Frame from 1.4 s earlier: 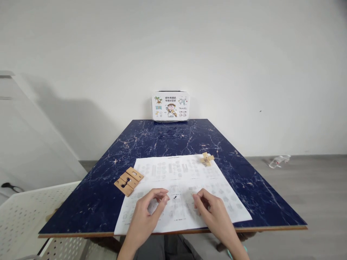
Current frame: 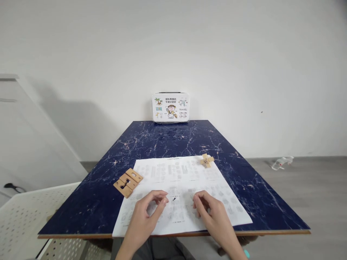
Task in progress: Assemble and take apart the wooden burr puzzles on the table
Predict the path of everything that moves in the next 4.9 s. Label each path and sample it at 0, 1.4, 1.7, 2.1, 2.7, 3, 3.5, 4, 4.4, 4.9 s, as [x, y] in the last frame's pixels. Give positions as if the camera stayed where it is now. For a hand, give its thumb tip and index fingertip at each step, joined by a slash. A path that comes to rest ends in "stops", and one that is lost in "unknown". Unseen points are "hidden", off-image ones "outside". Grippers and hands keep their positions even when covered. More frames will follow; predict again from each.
flat notched wooden puzzle piece: [122, 189] hidden hidden hidden hidden [172, 210] [167, 204] [149, 185] [151, 185] [154, 190]
flat notched wooden puzzle piece: [128, 182] [135, 182] [135, 183] [141, 187] [184, 201] [181, 201] [177, 203] stops
flat slotted wooden puzzle piece: [134, 176] [138, 176] [138, 178] [144, 181] [186, 197] stops
left hand: [166, 199]/[168, 197] [141, 181]/[134, 172] [141, 183]/[133, 173] [147, 186]/[139, 173] [186, 206]/[183, 184] [183, 215]/[176, 182] [173, 215]/[167, 184] [152, 187]/[148, 177] [153, 187]/[150, 177] [158, 192]/[153, 180]
right hand: [194, 196]/[195, 207] [195, 196]/[195, 208] [196, 196]/[195, 206] [194, 196]/[196, 206] [194, 197]/[196, 206] [194, 197]/[195, 206] [193, 197]/[195, 206] [194, 198]/[196, 208] [194, 198]/[196, 208] [189, 209]/[185, 200]

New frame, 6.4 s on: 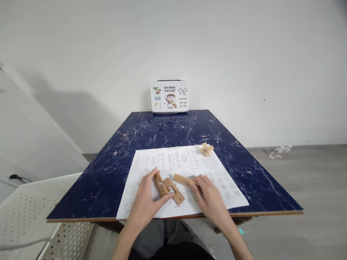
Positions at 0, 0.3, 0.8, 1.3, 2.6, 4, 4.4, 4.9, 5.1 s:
flat notched wooden puzzle piece: [160, 185] [152, 186] [157, 178] [160, 178] [167, 171] [169, 177] stops
flat slotted wooden puzzle piece: [183, 180] [183, 175] [174, 175] [173, 174] [179, 168] stops
left hand: [168, 191]/[158, 170] [164, 188]/[152, 169] [155, 178]/[153, 171] [156, 176]/[155, 180] [165, 173]/[165, 179] [169, 178]/[171, 190] stops
right hand: [192, 183]/[190, 188] [190, 176]/[190, 189] [180, 177]/[180, 187] [179, 183]/[171, 173] [183, 181]/[178, 164] [182, 184]/[178, 163] stops

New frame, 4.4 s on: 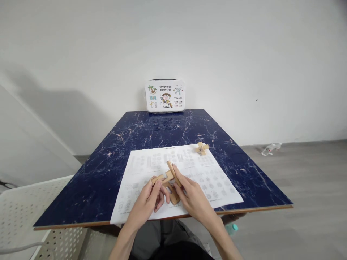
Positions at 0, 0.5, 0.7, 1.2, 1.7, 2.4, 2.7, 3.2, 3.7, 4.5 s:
flat notched wooden puzzle piece: [164, 178] [164, 179] [165, 178] [167, 176] [169, 179] [171, 179] [167, 181] [162, 171] [156, 183] [163, 193]
flat notched wooden puzzle piece: [174, 196] [174, 196] [174, 196] [174, 196] [174, 196] [174, 196] [172, 194] [170, 192] [168, 182] [177, 177]
flat slotted wooden puzzle piece: [173, 172] [172, 170] [173, 170] [167, 174] [170, 172] [172, 171] [162, 176] [156, 177] [149, 177] [162, 182]
left hand: [164, 180]/[165, 190] [165, 181]/[165, 191] [165, 180]/[166, 189] [168, 182]/[168, 191] [172, 184]/[175, 194] [161, 180]/[171, 194] [165, 183]/[169, 178] [153, 178]/[157, 176] [144, 174]/[149, 178] [157, 176]/[160, 186]
right hand: [178, 185]/[173, 164] [179, 185]/[173, 165] [178, 185]/[173, 165] [176, 187]/[170, 168] [178, 186]/[174, 166] [181, 180]/[174, 168] [173, 185]/[167, 173] [167, 194]/[170, 187] [172, 186]/[171, 189] [186, 176]/[179, 180]

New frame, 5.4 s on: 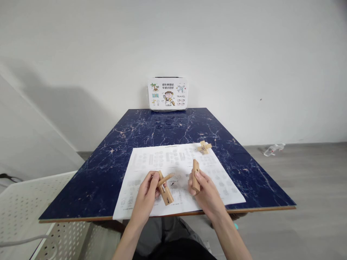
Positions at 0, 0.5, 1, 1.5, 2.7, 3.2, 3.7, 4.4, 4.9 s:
flat notched wooden puzzle piece: [165, 192] [167, 193] [168, 202] [165, 205] [161, 217] [191, 176] [219, 156] stops
flat notched wooden puzzle piece: [196, 176] [186, 177] [176, 186] [164, 194] [153, 209] [192, 173] [224, 156] stops
flat slotted wooden puzzle piece: [165, 180] [167, 181] [165, 186] [172, 186] [167, 214] [194, 171] [219, 155] [221, 158] [221, 158]
left hand: [159, 173]/[162, 182] [162, 174]/[163, 185] [165, 177]/[165, 188] [163, 178]/[167, 189] [165, 184]/[166, 195] [144, 168]/[145, 178] [132, 170]/[129, 183] [148, 183]/[146, 190] [147, 182]/[145, 189]
right hand: [194, 172]/[191, 178] [191, 175]/[185, 178] [183, 181]/[180, 180] [178, 186]/[175, 184] [170, 205]/[176, 208] [203, 173]/[201, 174] [214, 163]/[217, 156] [197, 176]/[197, 183] [197, 177]/[196, 184]

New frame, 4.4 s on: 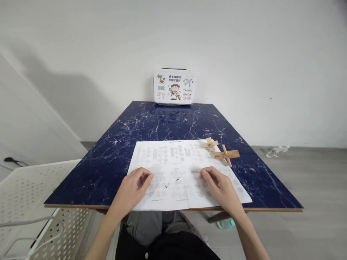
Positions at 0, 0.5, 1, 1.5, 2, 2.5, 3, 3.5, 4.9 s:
small pale wooden burr puzzle: [211, 144] [211, 144] [211, 144] [211, 144] [211, 144] [211, 144] [211, 144] [211, 144] [174, 153]
left hand: [152, 175]/[150, 182] [151, 174]/[148, 181] [152, 174]/[148, 180] [144, 168]/[145, 179] [135, 165]/[137, 175] [128, 163]/[132, 173] [126, 163]/[129, 175] [129, 165]/[128, 177] [145, 160]/[141, 171]
right hand: [203, 172]/[201, 179] [203, 172]/[201, 179] [204, 171]/[202, 179] [204, 172]/[202, 180] [204, 171]/[202, 179] [204, 171]/[202, 180] [204, 172]/[202, 180] [204, 172]/[202, 180] [181, 149]/[179, 153]

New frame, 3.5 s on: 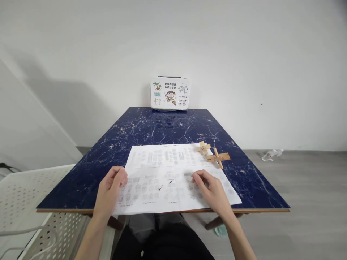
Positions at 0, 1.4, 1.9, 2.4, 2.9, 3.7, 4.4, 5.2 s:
small pale wooden burr puzzle: [204, 148] [166, 156] [153, 179] [156, 180] [159, 188] [157, 188] [159, 190] [156, 178]
small notched wooden block: hidden hidden hidden hidden hidden hidden [157, 192] [176, 180]
small notched wooden block: hidden hidden hidden hidden hidden hidden [166, 189] [159, 176]
left hand: [123, 169]/[123, 180] [138, 164]/[134, 174] [159, 185]/[157, 167] [161, 190]/[157, 167] [161, 197]/[162, 175] [154, 195]/[162, 177] [154, 189]/[162, 175] [149, 176]/[156, 169]
right hand: [195, 175]/[194, 182] [173, 152]/[172, 156] [161, 176]/[164, 178] [164, 182]/[162, 179] [168, 189]/[164, 186] [165, 190]/[160, 186] [157, 206]/[154, 179] [174, 190]/[179, 175]

